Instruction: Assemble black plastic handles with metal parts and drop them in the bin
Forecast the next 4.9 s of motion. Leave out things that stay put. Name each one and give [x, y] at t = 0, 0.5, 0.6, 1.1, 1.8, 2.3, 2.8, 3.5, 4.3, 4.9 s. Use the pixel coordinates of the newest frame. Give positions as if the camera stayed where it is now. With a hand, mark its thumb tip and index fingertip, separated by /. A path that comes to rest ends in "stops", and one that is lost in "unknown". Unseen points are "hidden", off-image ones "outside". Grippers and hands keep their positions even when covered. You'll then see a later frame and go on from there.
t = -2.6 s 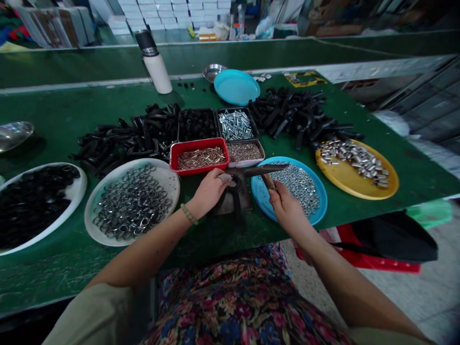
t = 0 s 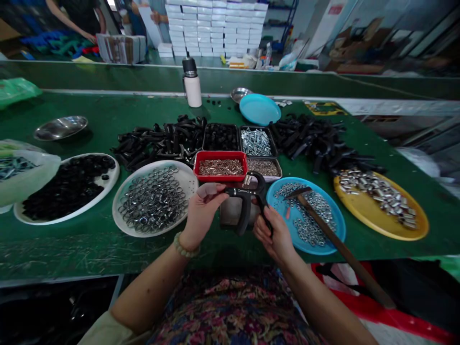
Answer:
assembled black hand gripper: [248, 197] [261, 198] [254, 209] [120, 218] [88, 234] stops
silver bolt: hidden hidden hidden hidden [257, 144] [260, 178] [244, 196] [244, 208] [231, 203] hidden
small black plastic knob: hidden hidden hidden hidden hidden [220, 143] [238, 191] [237, 211] [236, 207] [255, 222]
left hand: [225, 194]/[222, 188] [233, 214]/[235, 203] [236, 221]/[239, 213] [108, 227]/[113, 221] [200, 144]/[201, 145] [227, 150]/[227, 143] [241, 196]/[241, 186] [235, 213]/[239, 206] [180, 186]/[182, 185] [253, 220]/[247, 199]
right hand: [263, 208]/[258, 211] [263, 216]/[261, 200] [264, 222]/[261, 206] [259, 150]/[261, 153] [257, 144]/[257, 144] [263, 182]/[266, 179] [243, 200]/[242, 197] [242, 214]/[236, 206] [239, 207]/[238, 205] [259, 229]/[248, 216]

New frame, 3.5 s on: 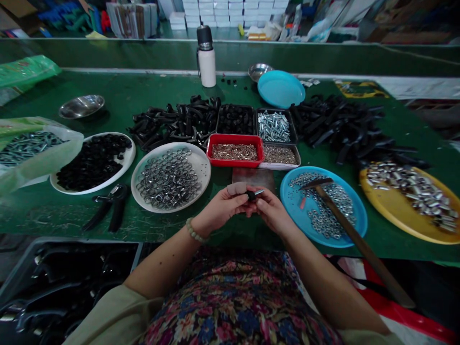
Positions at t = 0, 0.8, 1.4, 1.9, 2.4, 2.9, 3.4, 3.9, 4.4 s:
silver bolt: [259, 193] [244, 188] hidden hidden [315, 218] [297, 205] [278, 198] [269, 192] hidden
small black plastic knob: [251, 196] [250, 192] [269, 208] [382, 231] [323, 231] [308, 213] [284, 204] [275, 198] hidden
metal coil spring: hidden hidden [262, 197] [369, 224] [314, 217] [291, 198] [273, 193] [267, 188] [263, 196]
slotted black plastic handle: hidden hidden hidden hidden hidden hidden hidden [150, 116] [246, 186]
left hand: [250, 197]/[253, 191] [193, 168]/[195, 167] [267, 205]/[262, 184] [326, 214]/[330, 214] [316, 211]/[316, 206] [289, 193]/[299, 184] [218, 151]/[219, 138] [173, 122]/[163, 113] [258, 190]/[245, 177]
right hand: [257, 199]/[250, 191] [252, 192]/[251, 190] [272, 215]/[262, 201] [387, 238]/[389, 229] [328, 235]/[318, 223] [313, 215]/[302, 206] [287, 206]/[283, 199] [278, 201]/[274, 195] [273, 217]/[259, 203]

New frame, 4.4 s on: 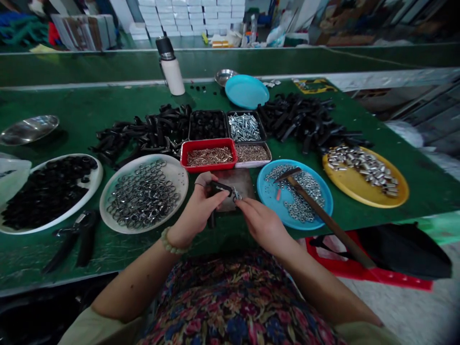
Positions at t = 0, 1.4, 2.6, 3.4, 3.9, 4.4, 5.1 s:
wooden-handled hammer: [323, 217] [323, 217] [323, 217] [323, 217] [323, 217] [262, 179] [307, 191]
slotted black plastic handle: [218, 190] [235, 210] [237, 190] [233, 194] [233, 193] [231, 192] [229, 185]
left hand: [229, 191]/[216, 181] [249, 225]/[236, 203] [236, 203]/[246, 183] [233, 203]/[233, 184] [234, 203]/[232, 182] [235, 202]/[231, 180] [224, 172]/[236, 173]
right hand: [247, 214]/[233, 203] [255, 223]/[251, 206] [223, 156]/[222, 158] [243, 183]/[237, 183] [246, 187]/[243, 181] [267, 186]/[265, 182] [315, 177]/[312, 174]

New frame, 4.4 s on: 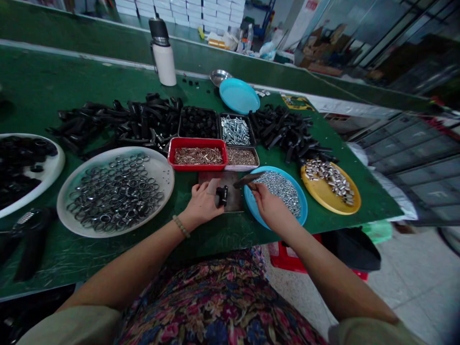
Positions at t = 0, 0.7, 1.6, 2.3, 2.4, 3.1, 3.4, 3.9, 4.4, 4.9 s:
wooden-handled hammer: [252, 185] [289, 198] [312, 204] stops
slotted black plastic handle: [221, 196] [216, 189] [215, 191] [211, 187] [211, 187] [215, 204] [209, 190] [216, 218] [206, 227] [202, 192]
curved black plastic handle: hidden hidden hidden hidden hidden hidden [293, 155] [248, 215] [259, 232] [230, 202]
shiny metal sleeve: hidden hidden [251, 184] [223, 185] [221, 185] [224, 188] [219, 180] [221, 189] [225, 196] [222, 189]
left hand: [224, 205]/[221, 183] [218, 175]/[229, 177] [217, 173]/[212, 173] [227, 191]/[221, 170] [228, 191]/[222, 172] [232, 197]/[228, 195] [224, 185]/[221, 185] [227, 197]/[227, 197] [226, 204]/[218, 204] [213, 193]/[216, 179]
right hand: [257, 192]/[254, 188] [296, 186]/[294, 183] [253, 186]/[255, 182] [227, 183]/[228, 180] [227, 184]/[229, 181] [289, 148]/[296, 142] [293, 144]/[291, 145] [246, 185]/[244, 199] [228, 187]/[235, 202] [222, 157]/[220, 162]

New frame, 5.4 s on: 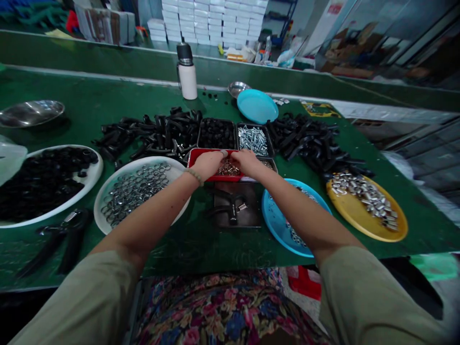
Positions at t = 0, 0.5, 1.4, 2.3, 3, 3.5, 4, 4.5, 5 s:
wooden-handled hammer: [343, 230] [343, 230] [334, 229] [283, 198] [344, 239] stops
slotted black plastic handle: [221, 209] [221, 209] [234, 211] [236, 212] [228, 201] [228, 208] [228, 208] [230, 215] hidden
curved black plastic handle: [227, 195] [227, 195] [242, 196] [243, 195] [242, 215] [242, 216] [242, 216] [247, 218] [246, 219]
shiny metal sleeve: [241, 207] [242, 207] [244, 203] [245, 203] [240, 197] stops
left hand: [221, 163]/[223, 160] [223, 159]/[226, 151] [236, 202]/[241, 203] [228, 212]/[237, 201] [234, 203]/[230, 202] [260, 162]/[258, 164] [239, 187]/[239, 186] [239, 199]/[239, 200] [239, 205]/[238, 203]
right hand: [236, 162]/[233, 163] [249, 201]/[250, 202] [303, 210]/[302, 203] [279, 204]/[276, 194] [261, 168]/[261, 168] [263, 165]/[262, 165] [249, 191]/[248, 192] [246, 192]/[244, 192] [249, 195]/[245, 195]

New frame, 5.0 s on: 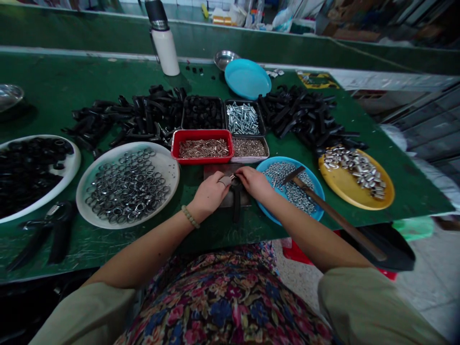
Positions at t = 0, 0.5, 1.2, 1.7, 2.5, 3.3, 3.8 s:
wooden-handled hammer: [331, 211] [331, 211] [331, 211] [295, 182] [255, 182] [287, 180] [273, 184]
left hand: [228, 186]/[227, 185] [229, 193]/[229, 190] [227, 193]/[228, 188] [227, 197]/[227, 191] [222, 160]/[220, 149] [244, 159]/[246, 157] [233, 183]/[231, 183]
right hand: [238, 175]/[234, 176] [237, 171]/[237, 173] [240, 177]/[233, 173] [295, 192]/[294, 182] [255, 193]/[250, 178] [287, 190]/[283, 179] [276, 196]/[270, 185]

